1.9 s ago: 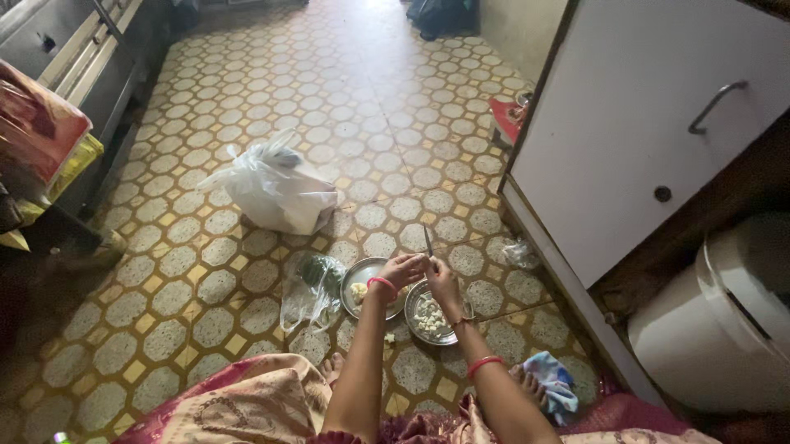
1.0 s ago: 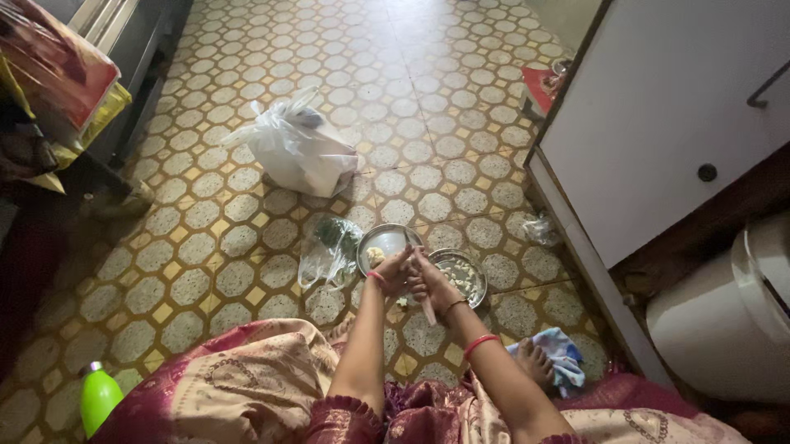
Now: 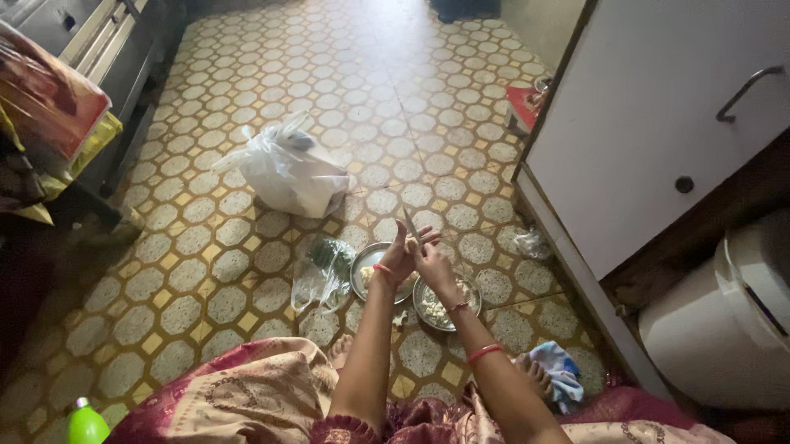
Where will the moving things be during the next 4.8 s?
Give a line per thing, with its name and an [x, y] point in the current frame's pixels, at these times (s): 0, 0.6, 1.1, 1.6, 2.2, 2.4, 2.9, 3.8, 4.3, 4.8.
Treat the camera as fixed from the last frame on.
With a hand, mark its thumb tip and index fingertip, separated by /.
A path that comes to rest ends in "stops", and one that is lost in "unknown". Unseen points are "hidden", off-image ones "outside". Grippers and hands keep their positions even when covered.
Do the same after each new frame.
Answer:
kitchen knife with pink-orange handle: [417, 241] [426, 236] [431, 243] [447, 243] [444, 261] [444, 271] [440, 284] [438, 283] [439, 283] [438, 270]
small cauliflower floret: [412, 244] [425, 238] [425, 244] [436, 249] hidden hidden hidden hidden hidden [420, 279]
left hand: [394, 223]/[430, 229] [412, 221]/[441, 223] [423, 230]/[438, 242] [430, 246]/[436, 242] [438, 257]/[444, 257] [440, 262]/[446, 263] [435, 273]/[439, 274] [436, 271]/[437, 273] [436, 272]/[439, 269] [420, 265]/[433, 256]
right hand: [414, 242]/[420, 258] [427, 241]/[427, 258] [440, 243]/[440, 264] [451, 247]/[445, 263] [444, 258]/[439, 269] [442, 260]/[435, 275] [437, 270]/[434, 291] [439, 269]/[440, 290] [439, 271]/[442, 293] [441, 268]/[436, 290]

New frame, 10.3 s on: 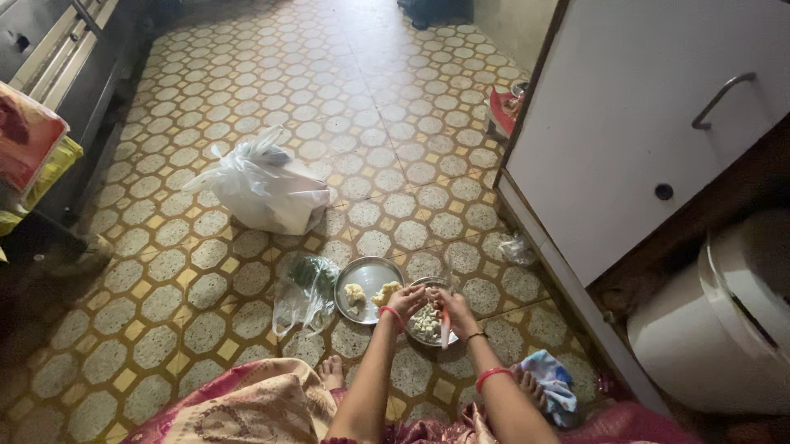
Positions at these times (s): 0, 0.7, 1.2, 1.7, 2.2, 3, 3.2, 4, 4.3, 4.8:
kitchen knife with pink-orange handle: [444, 311] [444, 312] [445, 300] [452, 315] [456, 296] [429, 286] [429, 306] [452, 304] [458, 309] [449, 291]
left hand: [424, 286]/[427, 283] [430, 289]/[435, 286] [420, 284]/[431, 290] [410, 283]/[416, 291] [413, 277]/[416, 286] [423, 279]/[430, 280] [419, 278]/[431, 274] [414, 280]/[421, 279] [424, 303]/[429, 301] [434, 285]/[422, 283]
right hand: [438, 286]/[430, 290] [432, 289]/[430, 296] [432, 289]/[429, 293] [439, 291]/[438, 295] [448, 277]/[442, 296] [426, 280]/[425, 297] [428, 278]/[423, 301] [448, 275]/[443, 296] [459, 276]/[451, 294] [448, 279]/[442, 298]

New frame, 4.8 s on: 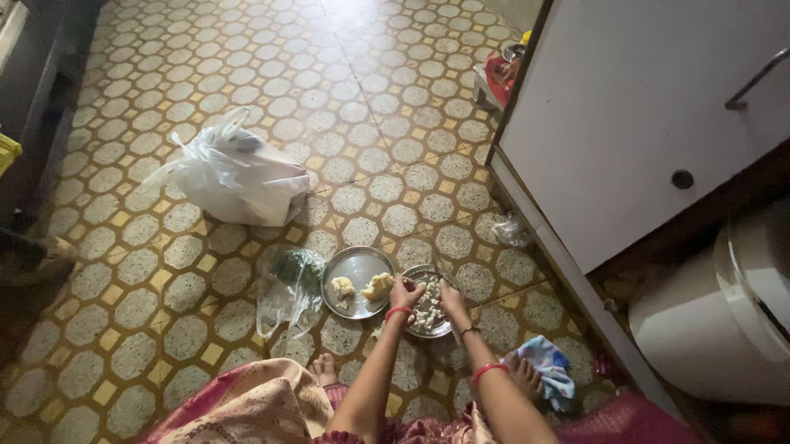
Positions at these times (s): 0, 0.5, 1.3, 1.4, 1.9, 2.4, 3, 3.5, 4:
kitchen knife with pink-orange handle: [442, 285] [433, 283] [430, 294] [428, 294] [439, 309] [439, 301] [429, 273] [435, 241] [416, 261]
large cauliflower chunk: [378, 286] [378, 286] [378, 286] [378, 286] [378, 286] [370, 290] [381, 249] [405, 242] [402, 259]
left hand: [427, 279]/[413, 278] [422, 278]/[427, 286] [422, 273]/[432, 270] [420, 272]/[432, 270] [412, 274]/[419, 276] [406, 279]/[400, 268] [388, 249]/[371, 244] [390, 240]/[404, 235] [388, 239]/[396, 246]
right hand: [441, 273]/[436, 292] [426, 282]/[433, 288] [429, 282]/[429, 303] [428, 282]/[431, 305] [432, 283]/[436, 309] [437, 279]/[436, 304] [427, 271]/[426, 288] [415, 264]/[426, 240] [395, 290]/[418, 249]

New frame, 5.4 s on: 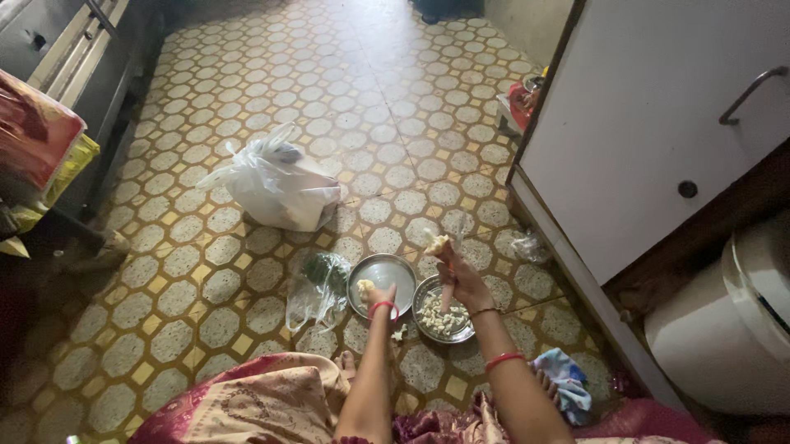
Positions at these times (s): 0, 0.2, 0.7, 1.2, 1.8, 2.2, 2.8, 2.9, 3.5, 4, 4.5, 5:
kitchen knife with pink-orange handle: [444, 266] [446, 267] [432, 243] [439, 242] [420, 276] [418, 273] [437, 264] [443, 260] [427, 257] [423, 258] [404, 267] [407, 290]
cauliflower floret with stalk: [437, 245] [437, 242] [417, 250] [436, 252] [419, 263] [408, 269] [420, 272] [424, 271] [420, 264] [419, 268] [404, 270] [389, 273]
left hand: [397, 282]/[369, 287] [404, 242]/[419, 243] [407, 239]/[419, 232] [427, 233]/[436, 234] [424, 249]/[424, 255] [400, 264]/[411, 270] [422, 264]/[426, 263] [416, 265]/[424, 266] [411, 264]/[421, 256] [415, 263]/[422, 259] [405, 270]/[412, 262] [384, 271]/[390, 265]
right hand: [450, 244]/[442, 254] [437, 249]/[440, 241] [436, 251]/[436, 257] [429, 256]/[433, 255] [415, 266]/[412, 290] [419, 256]/[420, 281] [424, 269]/[428, 274] [429, 267]/[432, 270] [424, 261]/[426, 265] [424, 267]/[424, 267] [413, 271]/[411, 284] [406, 273]/[405, 293]

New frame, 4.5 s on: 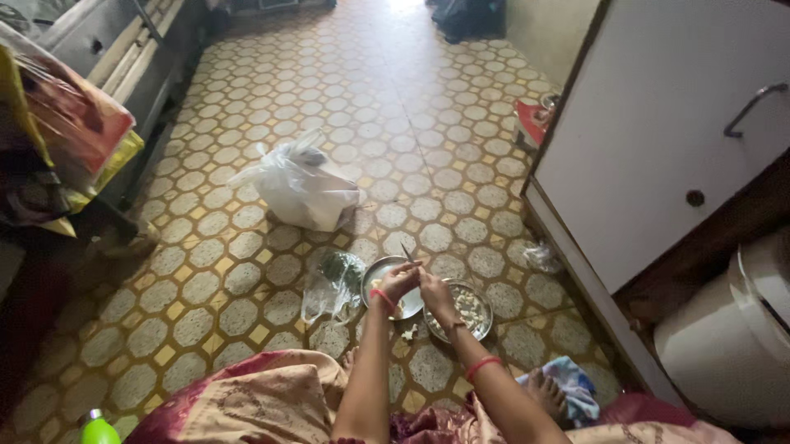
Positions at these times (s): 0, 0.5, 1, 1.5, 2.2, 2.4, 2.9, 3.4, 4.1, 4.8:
kitchen knife with pink-orange handle: [415, 264] [417, 287] [416, 266] [428, 262] [451, 285] [456, 279] [453, 278] [452, 278] [454, 284] hidden
cauliflower floret with stalk: [414, 266] [400, 268] [408, 269] [421, 268] [449, 279] [447, 282] hidden hidden [444, 286] [444, 286]
left hand: [415, 266]/[423, 259] [395, 266]/[402, 261] [402, 268]/[412, 263] [415, 267]/[424, 264] [445, 273]/[452, 274] [442, 272]/[448, 275] [446, 276]/[447, 284] [455, 273]/[454, 281] [443, 277]/[446, 281] [445, 279]/[447, 276]
right hand: [423, 268]/[420, 281] [417, 270]/[414, 290] [404, 270]/[415, 281] [419, 267]/[425, 267] [448, 276]/[448, 296] [455, 276]/[451, 293] [448, 275]/[449, 290] [450, 277]/[447, 289] [451, 282]/[452, 282] [448, 281]/[447, 285]

